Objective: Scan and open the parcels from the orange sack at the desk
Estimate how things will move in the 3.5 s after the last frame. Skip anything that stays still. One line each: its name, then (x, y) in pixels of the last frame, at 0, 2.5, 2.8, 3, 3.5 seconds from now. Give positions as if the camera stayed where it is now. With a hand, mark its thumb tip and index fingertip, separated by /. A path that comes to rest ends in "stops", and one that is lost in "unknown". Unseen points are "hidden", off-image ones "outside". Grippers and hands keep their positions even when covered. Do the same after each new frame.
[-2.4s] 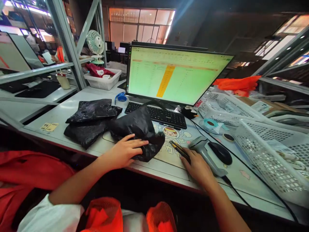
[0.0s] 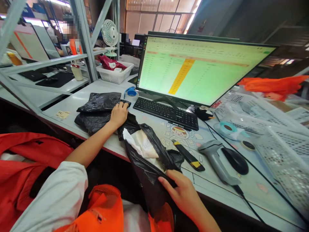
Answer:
yellow and white padded envelope: (141, 144) (162, 135) (159, 141) (150, 140) (141, 142)
gray barcode scanner: (217, 160) hidden (242, 155) (215, 138) (212, 145)
left hand: (128, 111)/(127, 108) (145, 133)/(148, 144) (144, 134)/(146, 145) (136, 132)/(135, 140) (122, 133)/(121, 134)

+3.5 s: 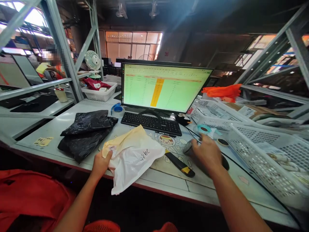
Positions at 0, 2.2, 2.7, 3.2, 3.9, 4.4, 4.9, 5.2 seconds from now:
black plastic parcel: (90, 122) (83, 103) (141, 160) (138, 157) (134, 154) (130, 158) stops
gray barcode scanner: (193, 148) (198, 158) (195, 156) (193, 155) hidden (196, 155) (193, 148) (193, 148)
left hand: (111, 151)/(111, 152) (74, 107)/(73, 110) (144, 196)/(143, 164) unknown
right hand: (190, 139)/(195, 134) outside (189, 160)/(197, 151) (187, 156)/(195, 151) (202, 190)/(198, 178) (190, 153)/(197, 152) (163, 134)/(165, 131) (160, 131)/(163, 128)

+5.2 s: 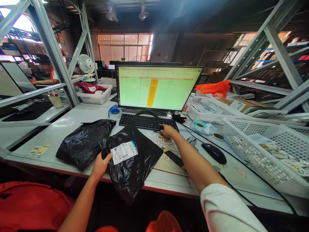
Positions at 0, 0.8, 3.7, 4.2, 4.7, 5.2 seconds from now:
black plastic parcel: (131, 160) (131, 156) (130, 158) (136, 150) stops
black and yellow utility knife: (174, 159) (172, 156) (181, 169) (181, 169) (172, 157) (173, 151)
gray barcode scanner: (192, 142) (192, 142) (192, 142) (200, 161) (200, 157) (200, 157)
left hand: (114, 152)/(113, 150) (134, 184)/(148, 175) (104, 205)/(102, 207) (126, 157)/(125, 149) (128, 146)/(129, 145) (123, 148)/(123, 147)
right hand: (159, 129)/(162, 127) (173, 159)/(173, 153) unknown

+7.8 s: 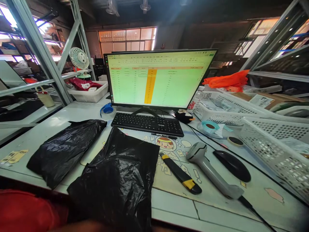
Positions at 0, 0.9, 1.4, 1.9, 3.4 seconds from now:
black plastic parcel: (121, 180) (121, 180) (121, 180) (121, 180) (117, 186)

